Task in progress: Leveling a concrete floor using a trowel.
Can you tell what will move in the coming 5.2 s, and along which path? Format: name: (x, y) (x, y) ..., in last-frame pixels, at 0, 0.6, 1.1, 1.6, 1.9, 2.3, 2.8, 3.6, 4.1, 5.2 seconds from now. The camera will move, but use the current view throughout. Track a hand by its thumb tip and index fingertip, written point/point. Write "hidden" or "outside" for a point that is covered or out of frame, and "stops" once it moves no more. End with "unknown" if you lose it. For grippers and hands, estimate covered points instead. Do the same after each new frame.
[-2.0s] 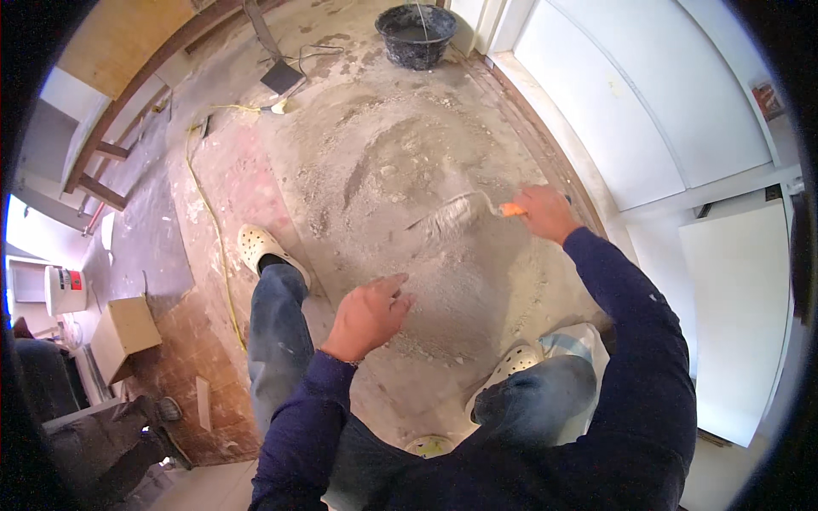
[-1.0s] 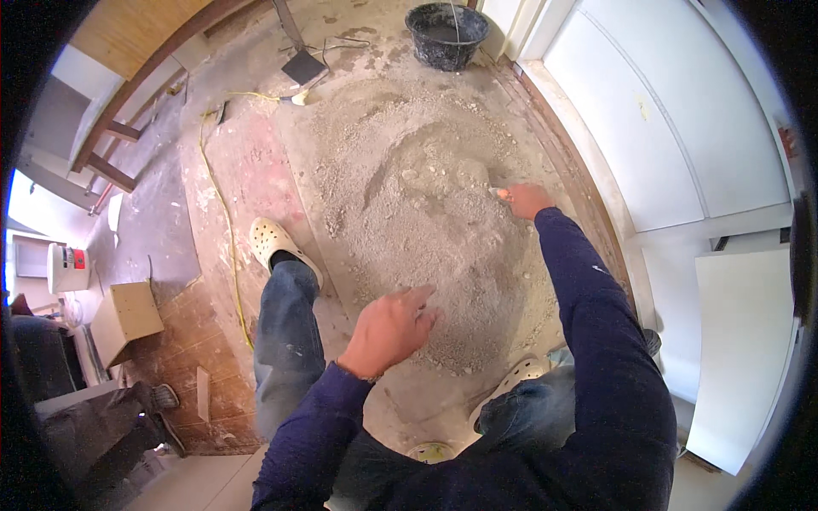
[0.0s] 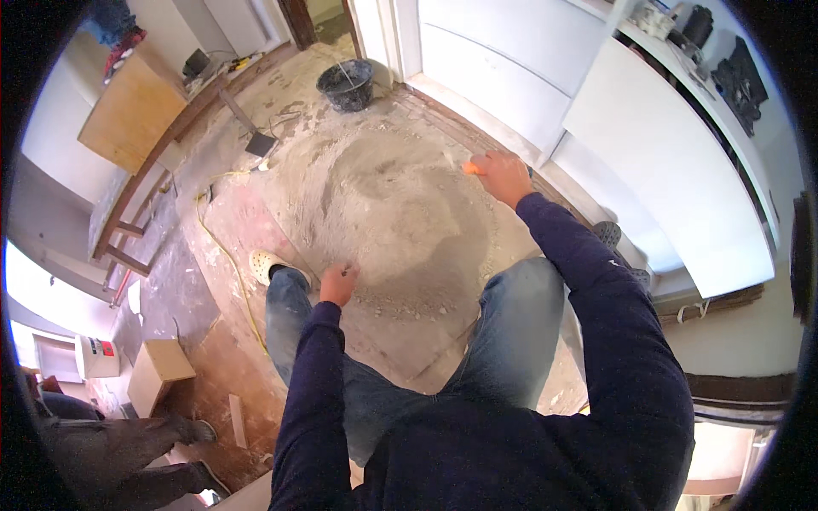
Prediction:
trowel with orange handle: (458, 166) (376, 196) (335, 194) (281, 276) (294, 292) (343, 222) (354, 212) (299, 270) (346, 199) (320, 213)
left hand: (354, 266)/(349, 261) (369, 212)/(376, 228) (346, 200)/(347, 219) (280, 277)/(277, 302) (292, 294)/(293, 313) (341, 226)/(339, 238) (350, 227)/(348, 216) (300, 273)/(299, 285) (349, 206)/(344, 210) (317, 218)/(314, 230)
right hand: (484, 168)/(478, 163) (368, 217)/(366, 224) (391, 215)/(397, 199) (524, 161)/(516, 160) (531, 161)/(526, 161) (541, 164)/(536, 164) (536, 159)/(530, 161) (557, 171)/(551, 172) (526, 159)/(522, 160) (544, 166)/(539, 166)

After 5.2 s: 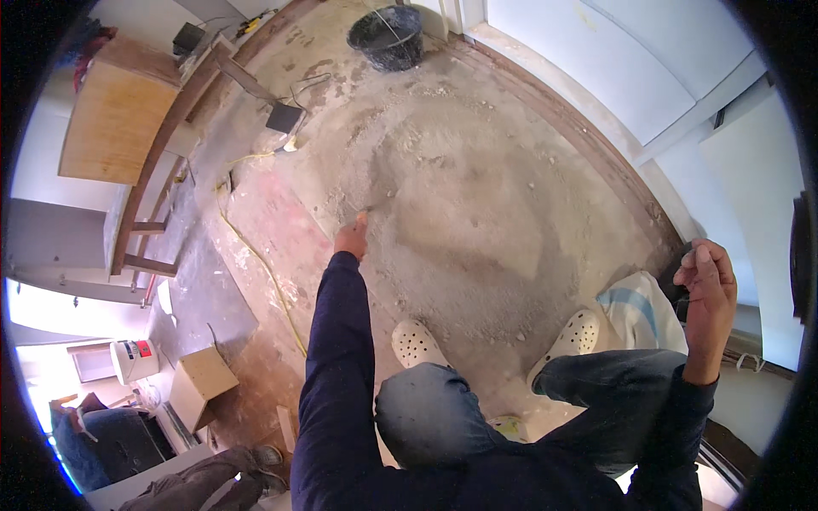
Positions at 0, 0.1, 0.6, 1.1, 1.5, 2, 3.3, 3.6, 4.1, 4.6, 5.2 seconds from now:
trowel with orange handle: (366, 210) (353, 212) (392, 195) (426, 143) (445, 238) (355, 204) (310, 249) (307, 277) (398, 177) (406, 184) (360, 216)
left hand: (363, 217)/(359, 230) (364, 222)/(356, 221) (390, 220)/(379, 201) (420, 152)/(415, 191) (449, 239)/(445, 267) (248, 138)/(240, 137) (244, 117)/(250, 126) (283, 230)/(290, 234) (288, 212)/(293, 219) (296, 188)/(302, 191) (295, 165)/(299, 169)
right hand: (705, 247)/(694, 238) (697, 242)/(686, 233) (681, 253)/(672, 247) (554, 229)/(548, 227) (459, 227)/(442, 241) (322, 220)/(327, 226) (293, 257)/(300, 265) (283, 278)/(290, 291) (377, 179)/(378, 186) (389, 188)/(377, 196) (346, 217)/(347, 229)

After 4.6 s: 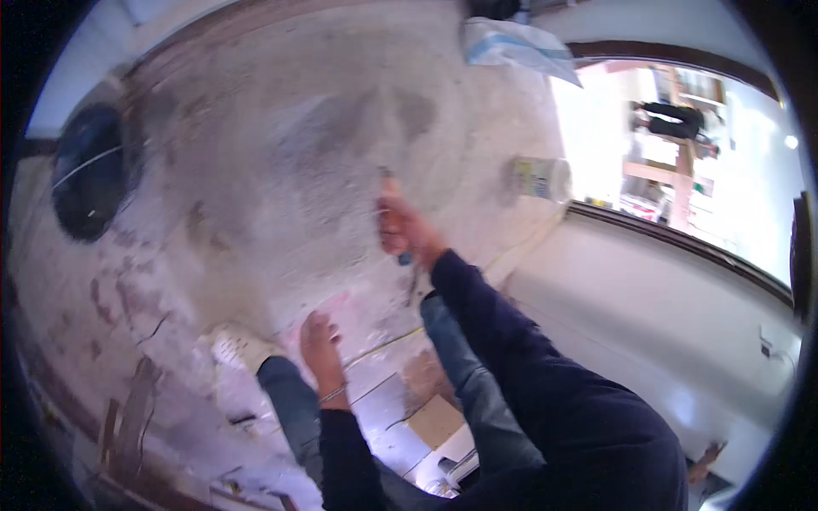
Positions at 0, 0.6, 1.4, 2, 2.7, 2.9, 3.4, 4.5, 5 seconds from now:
trowel with orange handle: (386, 175) (325, 246) (297, 172) (255, 116) (254, 207) (187, 217) (271, 178) (285, 207) (329, 235)
left hand: (322, 316)/(317, 309) (295, 317)/(286, 315) (286, 308)/(288, 300) (238, 317)/(240, 312) (224, 342)/(225, 334) (225, 345)/(228, 337) (244, 342)/(243, 335) (237, 354)/(236, 345) (237, 356)/(241, 343)
right hand: (385, 195)/(386, 210) (327, 262)/(336, 264) (289, 209)/(298, 213) (242, 125)/(245, 129) (242, 226)/(242, 234) (183, 246)/(192, 245) (255, 195)/(263, 209) (277, 232)/(290, 239) (326, 260)/(323, 269)

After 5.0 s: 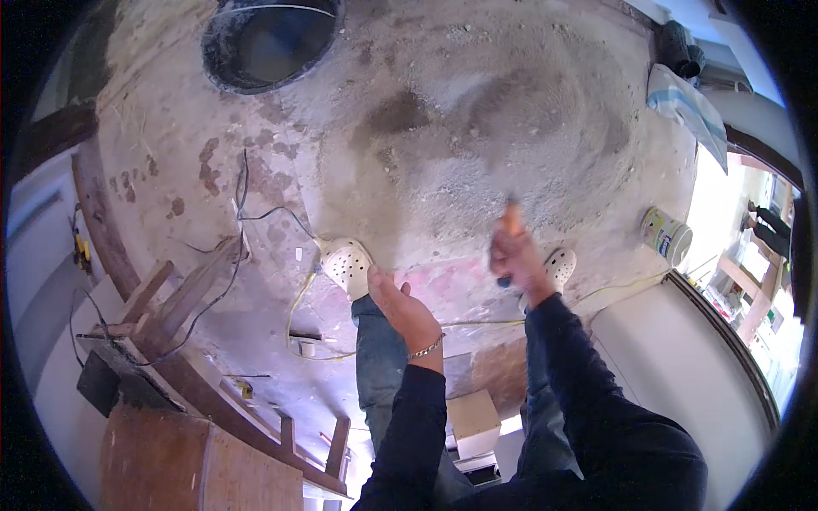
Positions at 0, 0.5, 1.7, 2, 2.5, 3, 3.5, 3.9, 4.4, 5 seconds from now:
trowel with orange handle: (511, 201) (475, 194) (507, 232) (548, 200) (511, 265) (569, 216) (425, 225) (406, 181) (437, 230) (495, 212)
left hand: (376, 275)/(374, 265) (391, 270)/(380, 260) (425, 258)/(411, 250) (424, 258)/(411, 248) (437, 256)/(427, 248) (449, 255)/(437, 247) (381, 269)/(366, 260) (357, 277)/(350, 266) (368, 276)/(362, 265) (388, 270)/(384, 258)
right hand: (500, 222)/(491, 229) (467, 213)/(484, 212) (518, 246)/(520, 235) (559, 223)/(568, 225) (527, 279)/(525, 270) (583, 233)/(588, 223) (423, 252)/(432, 244) (410, 207)/(415, 206) (429, 258)/(439, 257) (488, 237)/(498, 236)

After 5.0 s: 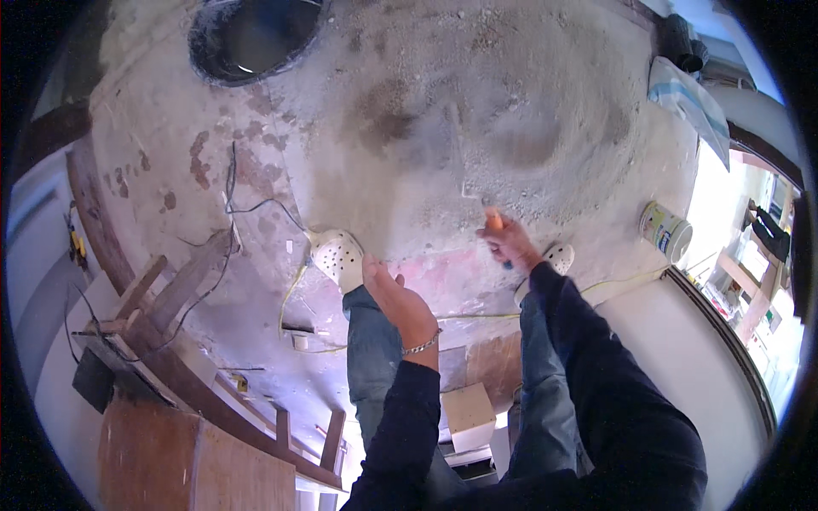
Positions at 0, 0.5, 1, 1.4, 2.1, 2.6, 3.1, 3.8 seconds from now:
trowel with orange handle: (487, 204) (376, 35) (493, 116) (493, 295) (482, 180) (514, 268) (489, 137) (596, 160)
left hand: (373, 265)/(370, 252) (357, 271)/(353, 261) (367, 267)/(364, 254) (406, 263)/(394, 252) (410, 261)/(405, 251) (419, 250)/(409, 241) (394, 256)/(393, 244) (399, 248)/(394, 237)
right hand: (479, 230)/(489, 228) (357, 61)/(363, 69) (479, 140)/(473, 148) (481, 315)/(486, 315) (472, 215)/(484, 206) (503, 287)/(508, 283) (485, 167)/(491, 169) (585, 191)/(590, 186)

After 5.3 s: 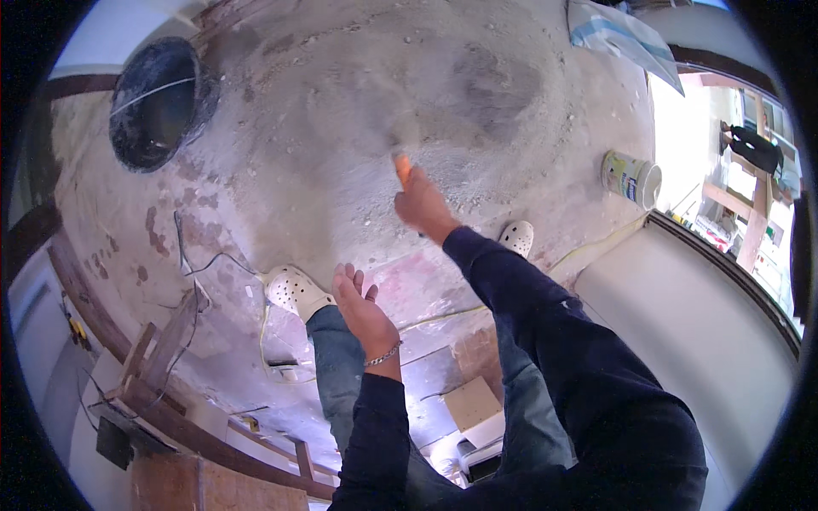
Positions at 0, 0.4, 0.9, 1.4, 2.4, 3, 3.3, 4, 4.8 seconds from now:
trowel with orange handle: (397, 152) (473, 248) (454, 175) (439, 214) (454, 137) (456, 42) (449, 122) (485, 112) (539, 124)
left hand: (339, 276)/(342, 263) (350, 272)/(351, 260) (329, 283)/(334, 271) (344, 274)/(345, 263) (319, 275)/(325, 263) (330, 277)/(336, 266) (332, 267)/(338, 258) (344, 256)/(352, 244) (342, 267)/(348, 254)
right hand: (402, 185)/(413, 176) (459, 272)/(465, 257) (437, 198)/(443, 203) (436, 238)/(448, 234) (477, 160)/(481, 152) (468, 63)/(455, 49) (480, 147)/(478, 139) (480, 151)/(484, 143) (534, 148)/(542, 142)

